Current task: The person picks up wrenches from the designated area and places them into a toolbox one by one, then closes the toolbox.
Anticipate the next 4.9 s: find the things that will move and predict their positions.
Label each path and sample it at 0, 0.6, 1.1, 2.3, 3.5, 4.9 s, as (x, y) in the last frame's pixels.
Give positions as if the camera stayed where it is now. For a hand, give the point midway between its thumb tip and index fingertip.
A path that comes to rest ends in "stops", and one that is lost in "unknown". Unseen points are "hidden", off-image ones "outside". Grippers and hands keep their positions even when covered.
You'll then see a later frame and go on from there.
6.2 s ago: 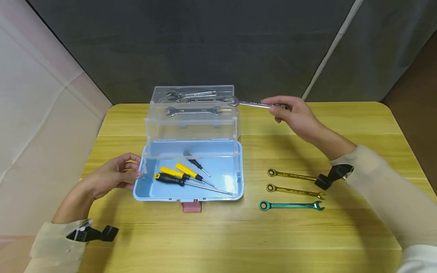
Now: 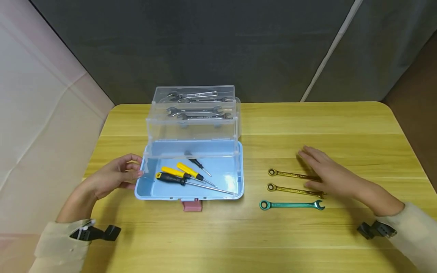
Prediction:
small gold ratchet wrench: (296, 175) (296, 175) (297, 176) (299, 168) (289, 149) (224, 131)
right hand: (290, 167) (303, 179) (304, 181) (296, 167) (289, 150) (223, 132)

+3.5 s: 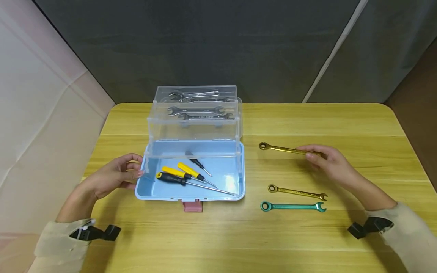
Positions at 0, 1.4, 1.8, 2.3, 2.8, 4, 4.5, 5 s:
small gold ratchet wrench: (292, 150) (226, 132) (216, 133) (214, 132) (205, 131) (201, 130) stops
right hand: (291, 151) (225, 132) (214, 133) (210, 132) (210, 135) (218, 137) (216, 139) (245, 157)

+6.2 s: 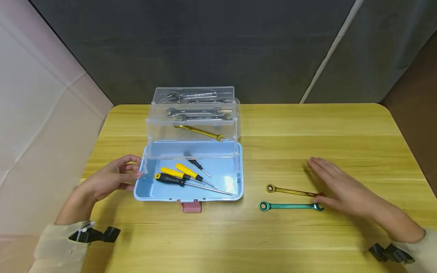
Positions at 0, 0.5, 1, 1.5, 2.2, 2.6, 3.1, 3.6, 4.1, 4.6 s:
larger gold ratchet wrench: (296, 192) (296, 192) (297, 190) (299, 188) (302, 182) (302, 181) (303, 171) (297, 158) (284, 146) (265, 135)
right hand: (300, 180) (299, 185) (304, 192) (306, 189) (300, 180) (301, 179) (302, 170) (297, 158) (284, 146) (265, 137)

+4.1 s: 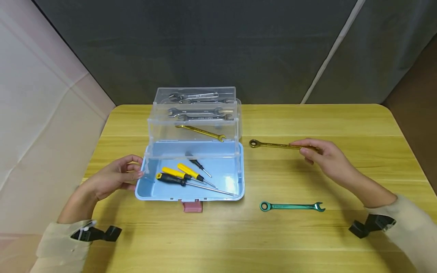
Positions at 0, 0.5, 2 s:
larger gold ratchet wrench: (285, 146) (267, 135) (196, 131)
right hand: (285, 146) (267, 137) (196, 131)

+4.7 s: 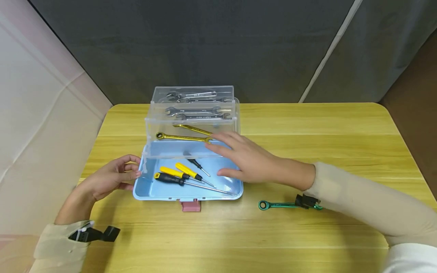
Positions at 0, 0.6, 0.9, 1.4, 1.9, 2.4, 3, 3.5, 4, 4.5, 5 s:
green ratchet wrench: (290, 206) (290, 206) (290, 206) (290, 206) (290, 206) (290, 202) (288, 194) (290, 186) (289, 183) (287, 166) (270, 151)
right hand: (202, 160) (243, 182) (259, 191) (274, 193) (289, 202) (293, 205) (290, 196) (288, 186) (289, 182) (288, 166) (271, 152)

